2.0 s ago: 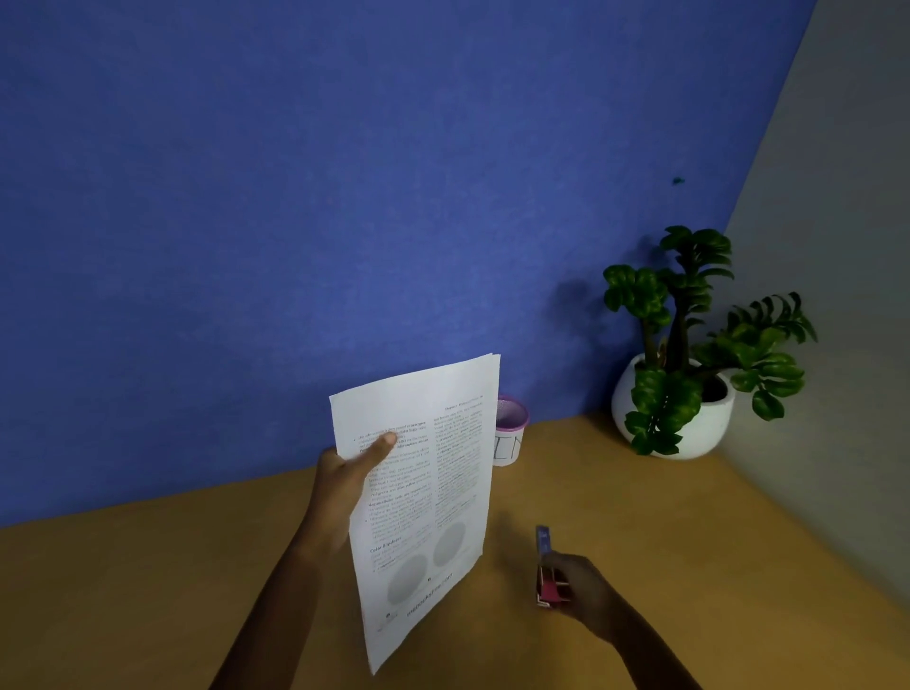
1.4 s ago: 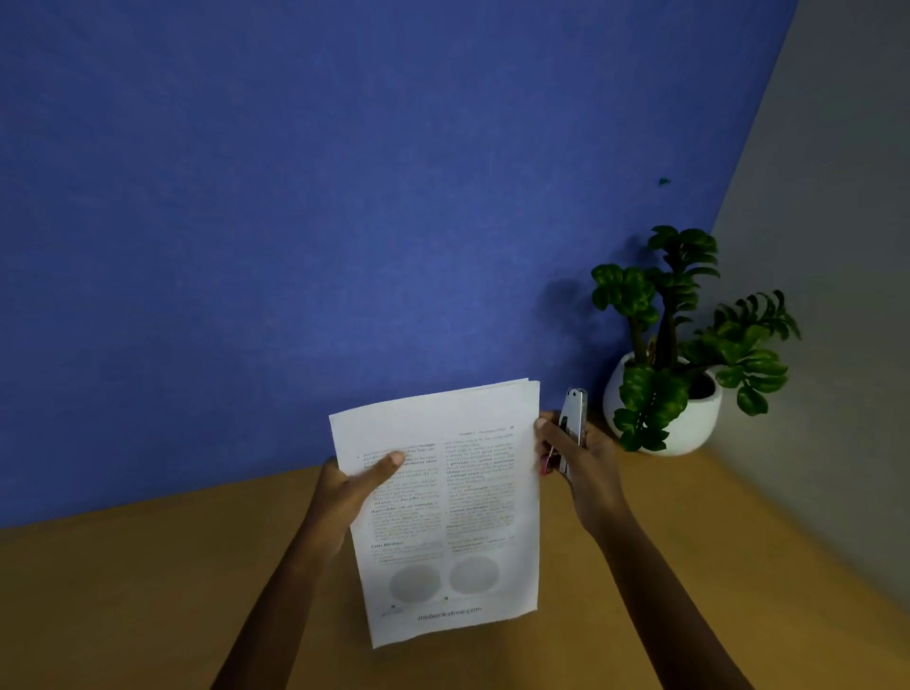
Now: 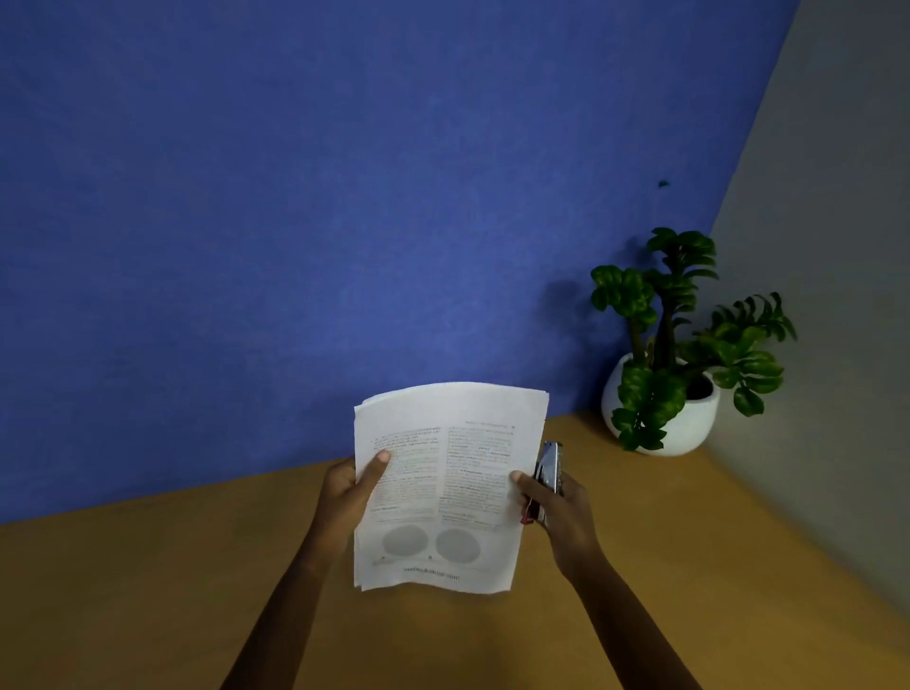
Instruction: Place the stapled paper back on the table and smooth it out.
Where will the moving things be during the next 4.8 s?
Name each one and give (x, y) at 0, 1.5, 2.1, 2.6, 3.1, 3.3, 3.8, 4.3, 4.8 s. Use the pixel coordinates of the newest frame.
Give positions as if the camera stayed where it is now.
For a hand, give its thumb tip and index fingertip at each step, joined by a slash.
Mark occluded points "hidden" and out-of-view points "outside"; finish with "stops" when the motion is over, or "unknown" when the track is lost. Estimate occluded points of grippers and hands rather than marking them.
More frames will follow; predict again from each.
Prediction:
stack of printed white paper: (445, 489) (437, 517) (450, 520) (450, 492) (450, 488) (451, 471) (460, 501) (455, 504) (444, 512)
silver and pink stapler: (545, 481) (535, 418) (544, 395) (561, 442) (562, 449) (571, 453) (577, 463) (574, 458) (562, 470)
left hand: (387, 456)/(402, 455) (396, 464)/(415, 445) (397, 463)/(417, 442) (387, 444)/(406, 426) (364, 414)/(377, 414) (360, 413)/(373, 414) (349, 423)/(333, 399) (348, 417)/(352, 397) (345, 421)/(344, 407)
right hand: (514, 477)/(517, 477) (545, 401)/(525, 395) (521, 359)/(517, 360) (522, 420)/(533, 420) (528, 426)/(536, 431) (533, 426)/(542, 430) (541, 439)/(558, 441) (541, 430)/(558, 434) (527, 441)/(542, 446)

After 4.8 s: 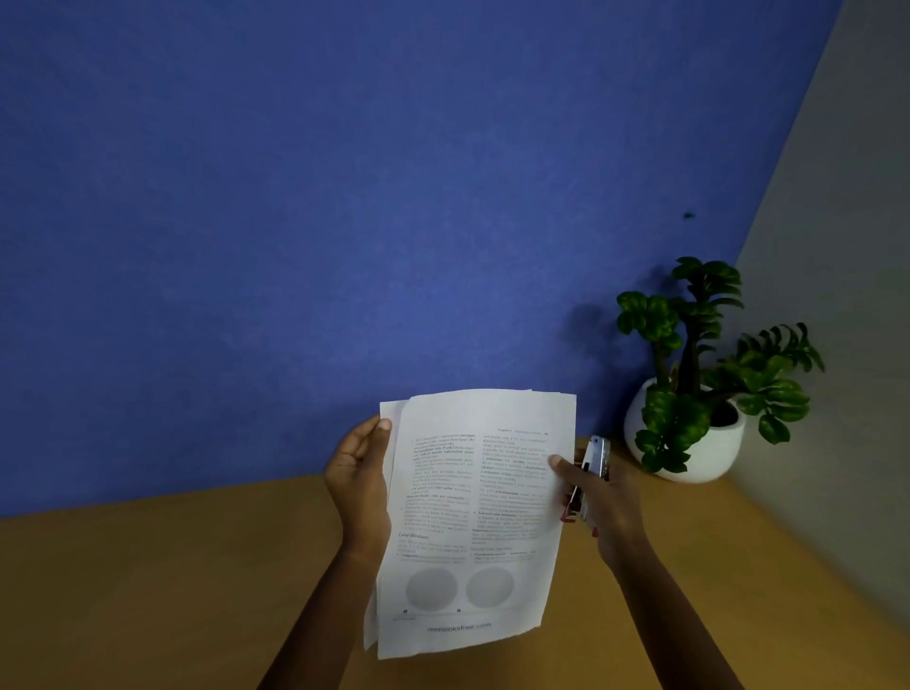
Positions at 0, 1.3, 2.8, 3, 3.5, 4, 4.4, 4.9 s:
stack of printed white paper: (473, 518) (458, 497) (451, 535) (453, 519) (455, 500) (460, 524) (460, 533) (424, 540)
silver and pink stapler: (590, 478) (583, 582) (592, 629) (592, 629) (592, 629) (592, 629) (592, 629) (590, 620)
left hand: (384, 426)/(384, 413) (391, 426)/(388, 407) (372, 418)/(368, 396) (381, 421)/(373, 398) (379, 434)/(396, 433) (381, 433)/(388, 425) stops
right hand: (554, 455)/(568, 460) (577, 564)/(583, 573) (543, 458)/(503, 466) (508, 482)/(505, 461) (512, 485)/(506, 465) (525, 474)/(520, 470) (527, 473)/(521, 470) (572, 611)/(588, 598)

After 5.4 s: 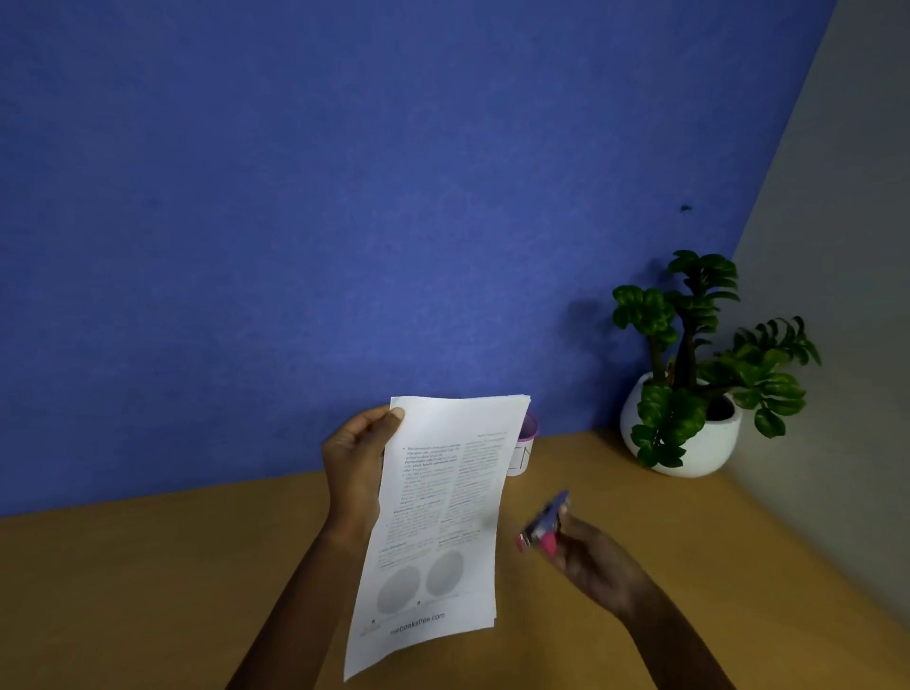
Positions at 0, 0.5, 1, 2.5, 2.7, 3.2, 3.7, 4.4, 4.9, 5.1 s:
stack of printed white paper: (439, 526) (455, 522) (464, 519) (457, 530) (456, 519) (456, 514) (461, 510) (457, 493) (425, 527) (410, 543)
silver and pink stapler: (545, 524) (516, 367) (496, 372) (572, 439) (576, 538) (582, 598) (575, 589) stops
left hand: (400, 410)/(402, 410) (448, 395)/(447, 397) (461, 396)/(458, 396) (415, 418)/(419, 426) (414, 416)/(420, 429) (408, 414)/(416, 428) (413, 415)/(426, 428) (388, 387)/(395, 389) (357, 564)/(359, 557) (342, 575)/(336, 565)
right hand: (553, 516)/(541, 513) (517, 362)/(506, 340) (487, 366)/(486, 339) (563, 422)/(566, 419) (565, 527)/(572, 513) (576, 585)/(579, 583) (566, 566)/(572, 571) (518, 518)/(506, 509) (489, 535)/(484, 539) (471, 543)/(470, 545)

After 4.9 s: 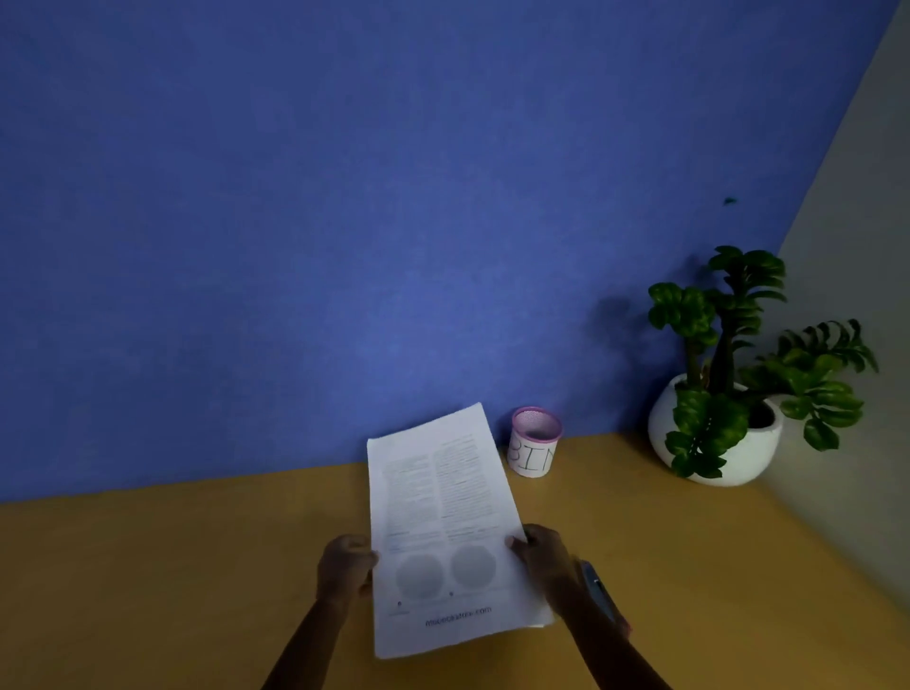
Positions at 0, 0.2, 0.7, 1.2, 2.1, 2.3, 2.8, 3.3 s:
stack of printed white paper: (445, 529) (430, 544) (415, 543) stops
silver and pink stapler: (603, 598) (603, 598) (603, 598) (603, 598) (525, 550) (500, 533) stops
left hand: (376, 563)/(378, 557) (361, 574)/(354, 563) (343, 566)/(354, 558) (347, 558)/(357, 554) (386, 550)/(369, 580) (389, 547)/(375, 578) (385, 532)/(373, 557) (440, 551)/(423, 576)
right hand: (511, 539)/(505, 543) (492, 547)/(490, 549) (482, 546)/(483, 538) (517, 536)/(519, 520) (516, 550)/(526, 533) (491, 532)/(504, 516) (483, 523)/(499, 507) (533, 561)/(549, 532)

